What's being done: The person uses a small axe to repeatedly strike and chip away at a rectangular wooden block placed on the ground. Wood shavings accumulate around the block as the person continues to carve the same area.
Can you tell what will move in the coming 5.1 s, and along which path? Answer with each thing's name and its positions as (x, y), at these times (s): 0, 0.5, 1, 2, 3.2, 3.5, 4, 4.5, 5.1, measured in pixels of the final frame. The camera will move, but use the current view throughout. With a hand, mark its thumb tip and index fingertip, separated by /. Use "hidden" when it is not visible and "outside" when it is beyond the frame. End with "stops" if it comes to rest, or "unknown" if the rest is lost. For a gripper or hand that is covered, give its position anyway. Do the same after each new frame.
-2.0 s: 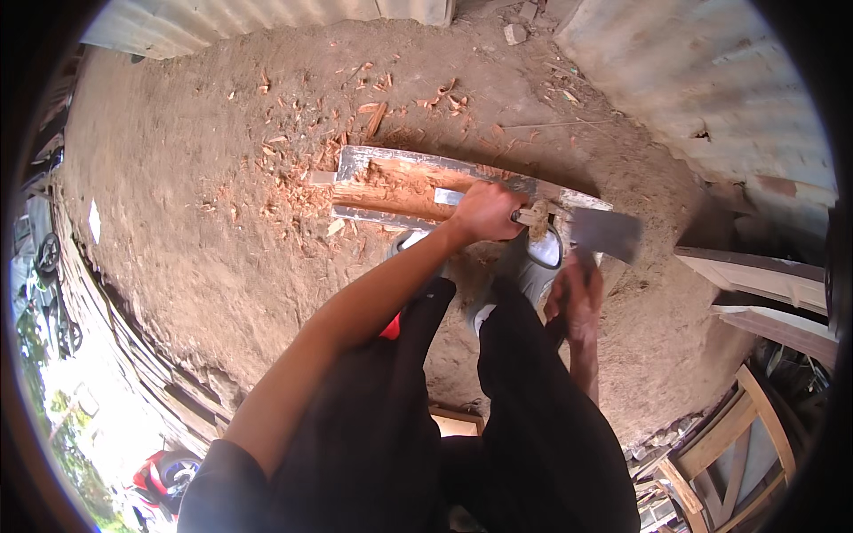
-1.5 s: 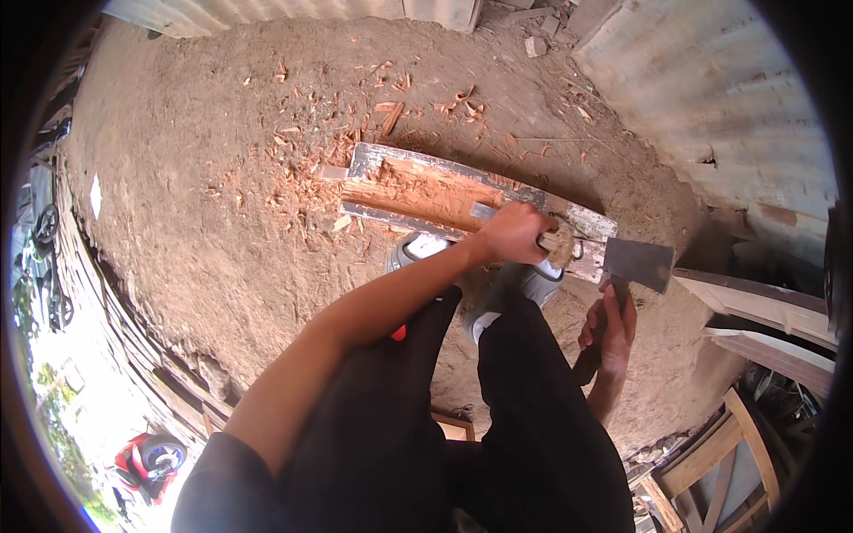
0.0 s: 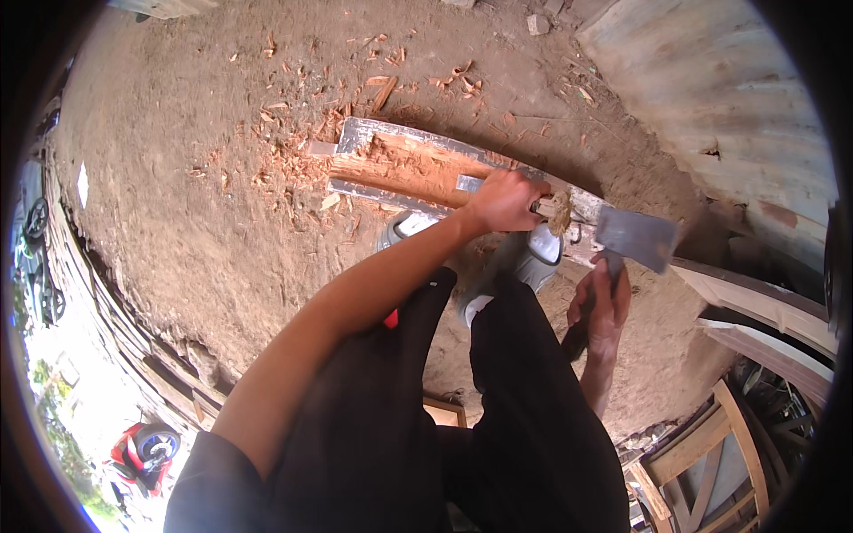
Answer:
small axe with dark handle: (628, 247) (599, 235) (630, 243) (632, 260) (587, 230) (626, 250) (583, 246) (601, 248) (585, 246)
chisel with frayed wooden handle: (526, 201) (525, 204) (522, 201) (524, 218) (504, 203) (517, 218) (501, 209) (497, 208) (483, 197)
left hand: (536, 220)/(540, 198) (532, 220)/(539, 200) (532, 214)/(534, 196) (532, 229)/(541, 211) (515, 218)/(517, 201) (526, 232)/(530, 215) (512, 221)/(520, 201) (510, 224)/(513, 207) (490, 211)/(495, 192)
right hand: (599, 260)/(591, 263) (574, 254)/(571, 261) (590, 250)/(581, 253) (601, 277)/(595, 273) (567, 256)/(567, 253) (602, 267)/(595, 270) (558, 271)/(558, 271) (572, 262)/(566, 263) (552, 262)/(550, 265)

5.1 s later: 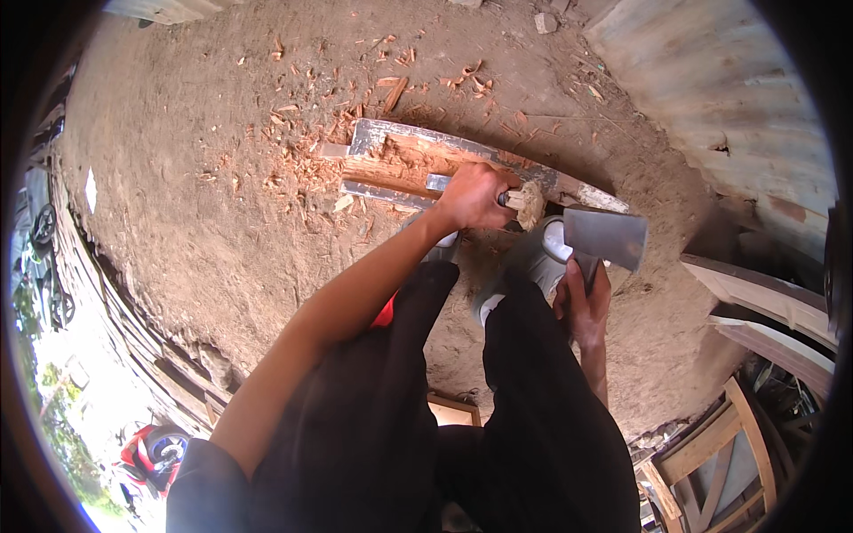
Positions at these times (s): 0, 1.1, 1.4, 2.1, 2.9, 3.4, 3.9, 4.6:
small axe with dark handle: (600, 245) (544, 211) (585, 213) (604, 249) (632, 255) (606, 238) (611, 249) (605, 226)
chisel with frayed wooden handle: (497, 197) (468, 188) (462, 198) (452, 205) (515, 195) (512, 198) (512, 196) (509, 185)
left hand: (504, 211)/(509, 191) (483, 204)/(492, 177) (467, 210)/(473, 194) (463, 215)/(467, 198) (520, 213)/(526, 189) (525, 213)/(534, 199) (522, 211)/(527, 195) (511, 200)/(511, 183)
right hand: (567, 261)/(565, 264) (529, 234)/(535, 235) (561, 236)/(556, 241) (586, 272)/(574, 271) (598, 270)/(591, 267) (576, 256)/(572, 255) (577, 263)/(579, 258) (572, 241)/(571, 240)

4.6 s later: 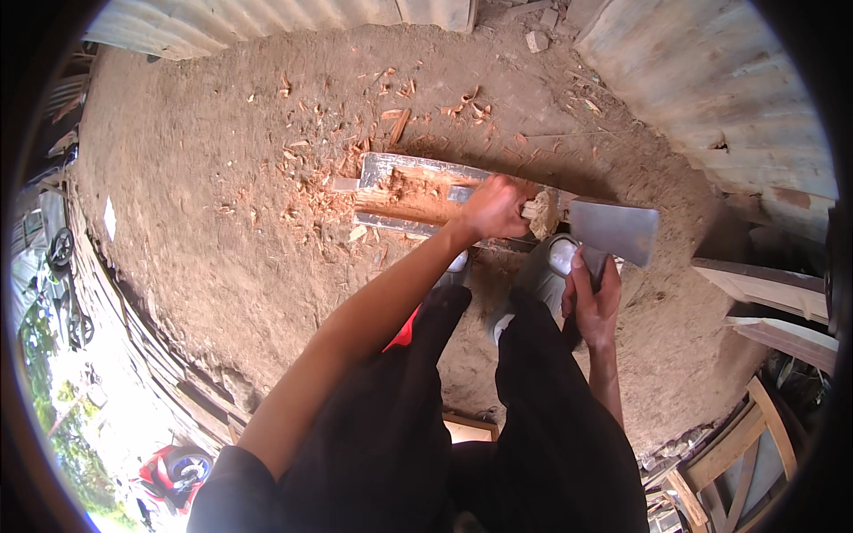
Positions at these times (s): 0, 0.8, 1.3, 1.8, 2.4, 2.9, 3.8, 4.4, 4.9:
small axe with dark handle: (608, 240) (590, 226) (623, 236) (615, 246) (577, 248) (588, 241) (596, 225) (605, 233) (590, 217)
left hand: (517, 221)/(517, 204) (523, 222)/(526, 203) (523, 218)/(524, 201) (522, 214)/(525, 199) (519, 218)/(526, 199) (524, 222)/(525, 207) (525, 212)/(529, 195) (525, 205)/(526, 188) (516, 213)/(520, 194)
right hand: (576, 258)/(576, 256) (570, 251)/(571, 255) (588, 251)/(585, 262) (577, 256)/(574, 260) (553, 267)/(554, 275) (565, 261)/(566, 266) (574, 242)/(571, 245) stops

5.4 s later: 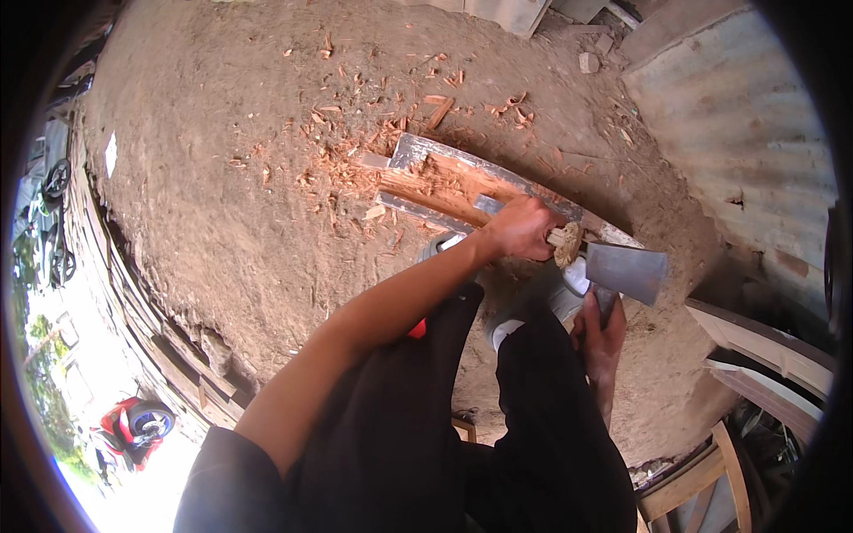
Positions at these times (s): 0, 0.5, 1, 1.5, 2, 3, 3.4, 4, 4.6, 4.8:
small axe with dark handle: (620, 278) (607, 264) (603, 262) (630, 278) (617, 261) (616, 256) (607, 245) (607, 264) (628, 289) (604, 286)
chisel with frayed wooden handle: (540, 231) (532, 222) (532, 219) (529, 217) (526, 219) (526, 218) (523, 217) (509, 211) (537, 231) (536, 235)
left hand: (543, 245)/(548, 230) (539, 234)/(539, 219) (542, 232)/(550, 212) (536, 231)/(540, 214) (534, 233)/(535, 218) (535, 234)/(535, 219) (533, 233)/(534, 216) (517, 231)/(528, 208) (546, 242)/(548, 228) (545, 249)/(548, 234)
right hand: (591, 292)/(588, 294) (582, 284)/(581, 285) (574, 276)/(577, 279) (586, 275)/(581, 280) (590, 272)/(587, 282) (590, 272)/(587, 284) (585, 266)/(583, 273) (578, 282)/(578, 282) (602, 303)/(595, 303) (581, 300)/(577, 301)

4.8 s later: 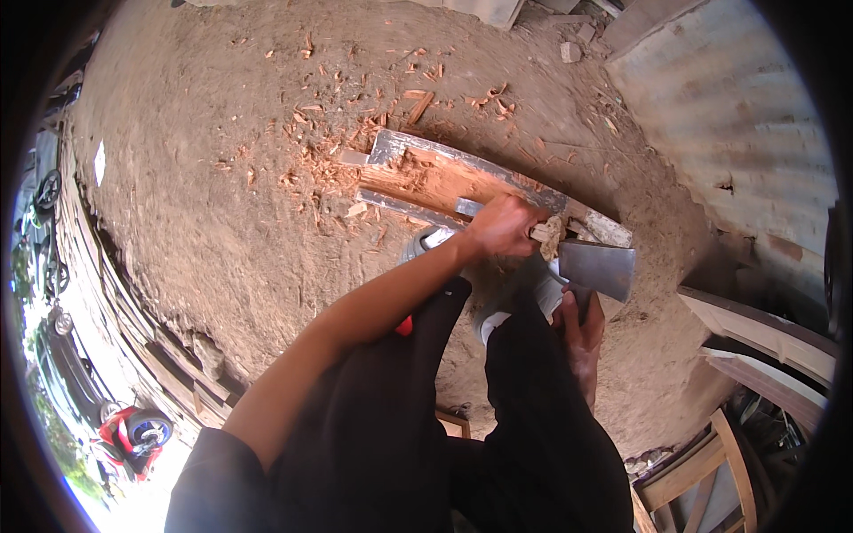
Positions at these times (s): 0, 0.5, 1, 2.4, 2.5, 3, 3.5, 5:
small axe with dark handle: (592, 276) (596, 270) (623, 283) (639, 299) (639, 306) (614, 290) (614, 287) (587, 270)
chisel with frayed wooden handle: (521, 227) (516, 232) (513, 215) (538, 248) (536, 239) (529, 234) (528, 230) (514, 224)
left hand: (531, 241)/(534, 225) (526, 246)/(526, 230) (523, 229)/(526, 213) (538, 263)/(555, 247) (543, 255)/(548, 238) (531, 247)/(547, 232) (536, 246)/(542, 231) (527, 244)/(529, 228)
right hand: (569, 291)/(565, 292) (578, 284)/(572, 288) (592, 289)/(585, 285) (605, 305)/(606, 296) (602, 303)/(602, 298) (593, 291)/(578, 300) (589, 282)/(566, 294) (574, 282)/(568, 282)

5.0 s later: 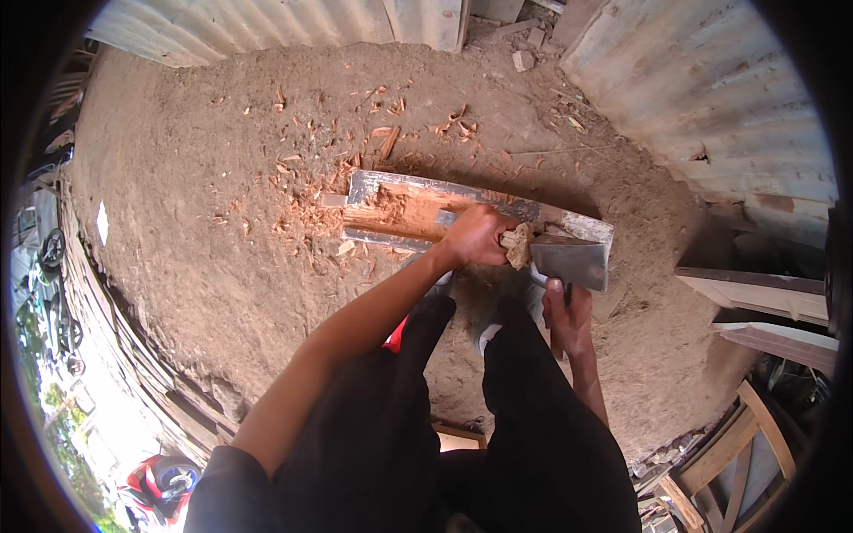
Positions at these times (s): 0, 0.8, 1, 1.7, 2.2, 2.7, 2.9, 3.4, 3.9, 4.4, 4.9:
small axe with dark handle: (569, 268) (596, 284) (603, 297) (589, 299) (592, 295) (613, 303) (632, 310) (649, 310) (642, 302) (633, 294) (610, 273)
chisel with frayed wooden handle: (493, 236) (512, 254) (530, 266) (440, 205) (481, 227) (520, 262) (529, 278) (536, 265) (534, 251) stops
left hand: (509, 253)/(509, 238) (521, 274)/(529, 259) (533, 290)/(554, 274) (465, 184)/(456, 206) (521, 227)/(502, 240) (542, 269)/(541, 260) (545, 290)/(553, 275) (542, 278)/(555, 265) (551, 263)/(544, 251) (555, 260)/(551, 252) (554, 262)/(552, 255)
right hand: (557, 282)/(553, 283) (583, 289)/(567, 299) (593, 303)/(574, 312) (586, 310)/(564, 314) (593, 309)/(567, 312) (605, 317)/(584, 312) (621, 326)/(597, 318) (631, 318)/(605, 314) (632, 314)/(607, 311) (629, 306)/(602, 307) (606, 283)/(590, 293)

